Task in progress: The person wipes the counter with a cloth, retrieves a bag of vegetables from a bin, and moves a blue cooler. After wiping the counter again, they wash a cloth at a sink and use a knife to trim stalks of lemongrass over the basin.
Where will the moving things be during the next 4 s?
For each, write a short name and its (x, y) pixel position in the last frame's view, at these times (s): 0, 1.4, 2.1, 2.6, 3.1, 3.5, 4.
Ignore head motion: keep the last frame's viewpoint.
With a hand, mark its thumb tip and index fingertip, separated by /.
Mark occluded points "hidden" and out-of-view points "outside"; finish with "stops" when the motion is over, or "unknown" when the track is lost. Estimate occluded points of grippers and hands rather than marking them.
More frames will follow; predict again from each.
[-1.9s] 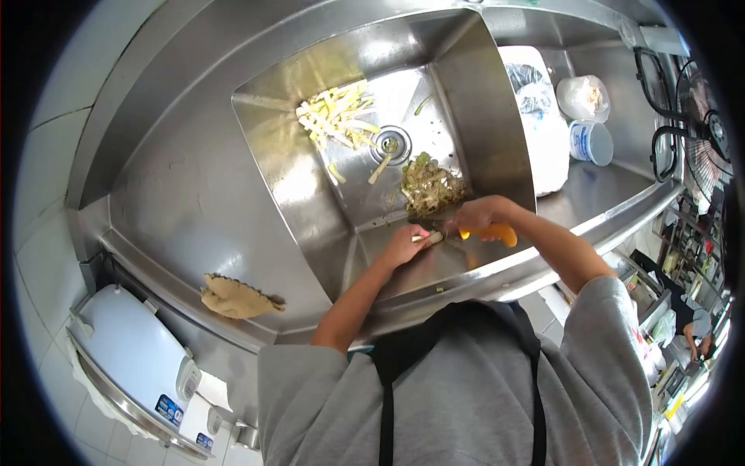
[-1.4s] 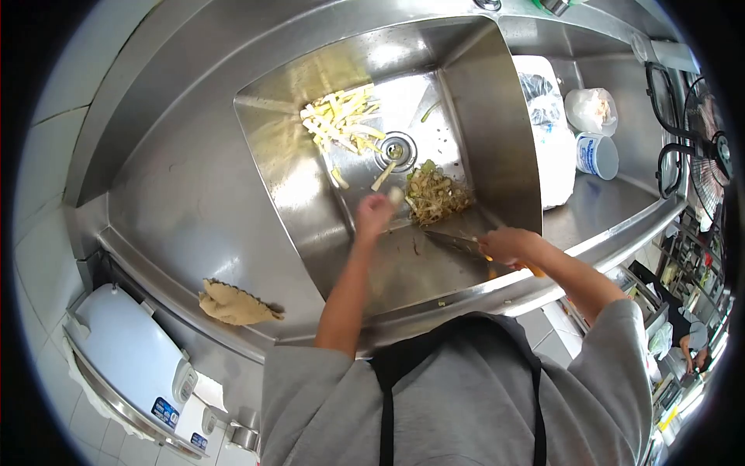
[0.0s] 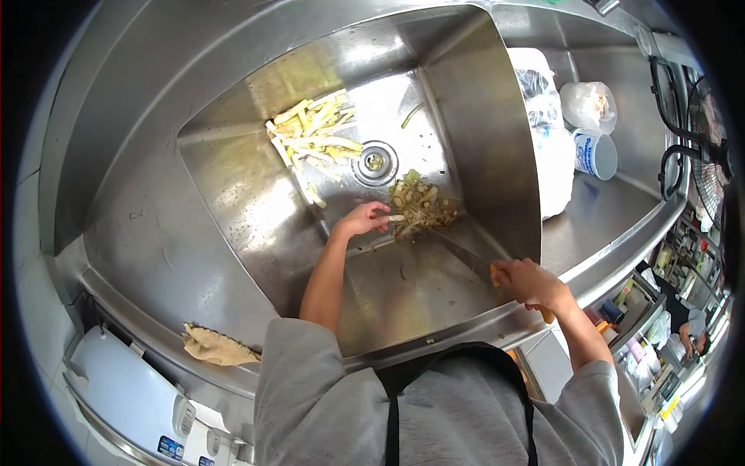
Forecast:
orange-handled knife: (489, 270) (477, 274) (474, 266) (480, 266) (479, 265) (476, 267) (474, 270)
pale lemongrass stalk: hidden hidden hidden (383, 218) (406, 245) (406, 248) (411, 257)
left hand: (388, 216)/(387, 213) (359, 193)/(367, 194) (402, 210)/(405, 201) (381, 219)/(386, 226) (404, 244)/(401, 239) (409, 253)/(402, 244) (411, 262)/(407, 257)
right hand: (498, 272)/(499, 275) (485, 271)/(488, 275) (486, 273)/(488, 266) (493, 269)/(491, 266) (489, 267)/(491, 267) (489, 269)/(492, 270) (482, 262)/(489, 272)

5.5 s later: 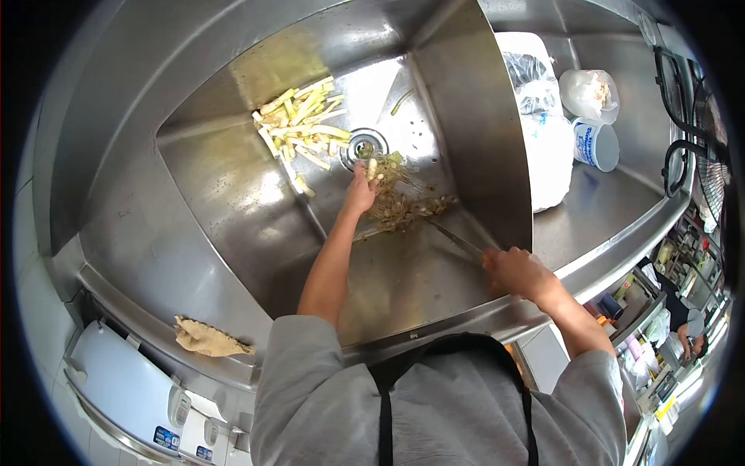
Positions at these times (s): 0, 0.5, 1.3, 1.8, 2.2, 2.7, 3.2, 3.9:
orange-handled knife: (477, 253) (474, 263) (461, 259) (490, 251) (460, 221) (406, 141) (399, 85) (388, 56)
pale lemongrass stalk: (371, 170) (414, 251) (414, 252) (329, 188) hidden hidden hidden hidden
left hand: (379, 179)/(361, 163) (411, 258)/(407, 250) (407, 253)/(406, 246) (321, 169)/(311, 160) (351, 201)/(336, 185) (399, 153)/(405, 130) (423, 109)/(420, 94) (444, 118)/(431, 91)
right hand: (491, 263)/(495, 260) (485, 272)/(490, 277) (467, 265)/(467, 270) (502, 266)/(504, 264) (478, 256)/(477, 230) outside (480, 57)/(468, 13) (387, 95)/(398, 91)

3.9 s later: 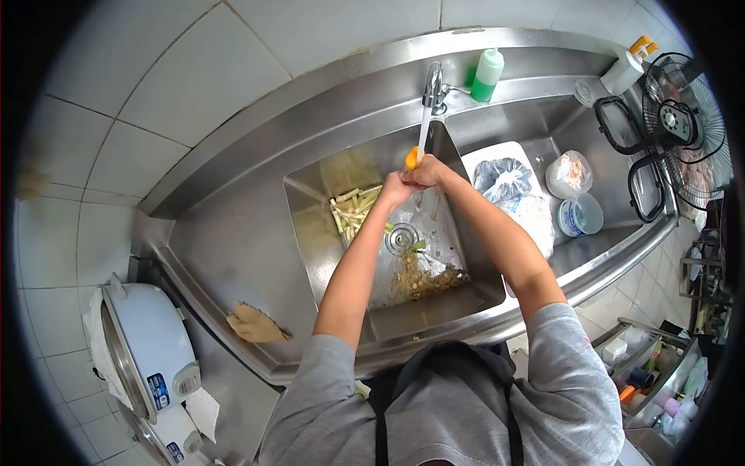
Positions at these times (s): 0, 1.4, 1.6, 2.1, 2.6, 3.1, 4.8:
orange-handled knife: (412, 167) (272, 137) (278, 112) (303, 144) (302, 154) stops
pile of brown lemongrass trimmings: (426, 277) (426, 277) (426, 277) (426, 277) (426, 277) (426, 277) (406, 239)
left hand: (426, 185)/(421, 175) (276, 121)/(263, 113) (291, 115)/(278, 103) (313, 143)/(310, 131) (310, 159)/(303, 140) (363, 245)/(360, 240) (395, 226)/(407, 224)
right hand: (400, 176)/(406, 175) (462, 115)/(450, 116) (418, 207)/(419, 209) (431, 210)/(432, 207) (400, 239)/(399, 235) (394, 239)/(393, 237) (402, 225)/(402, 224)

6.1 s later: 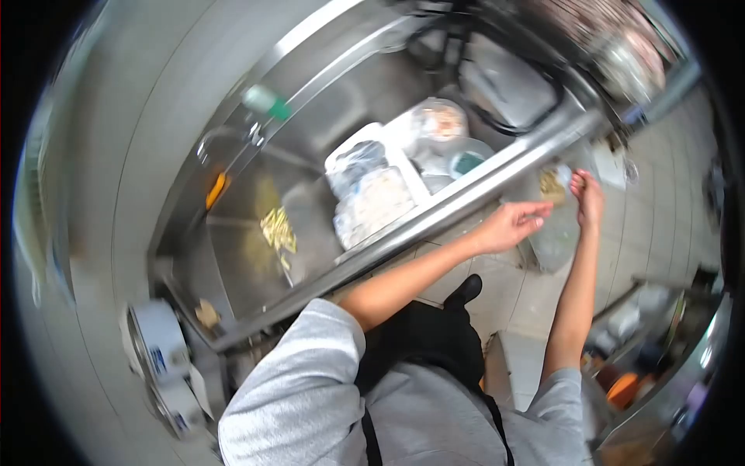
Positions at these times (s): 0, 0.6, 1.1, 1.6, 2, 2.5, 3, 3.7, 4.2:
left hand: (542, 217)/(548, 198) (234, 251)/(239, 247) (296, 276)/(297, 277) (292, 275)/(292, 273) (298, 284)/(298, 282) (298, 273)/(301, 273) (289, 270)/(292, 272) (278, 263)/(281, 262) (266, 268)/(271, 264)
right hand: (584, 170)/(577, 167) (246, 242)/(249, 242) (334, 231)/(338, 230) (309, 278)/(308, 275) (328, 287)/(328, 286) (319, 274)/(323, 271) (301, 293)/(302, 294) (281, 293)/(294, 295) (255, 309)/(265, 300)

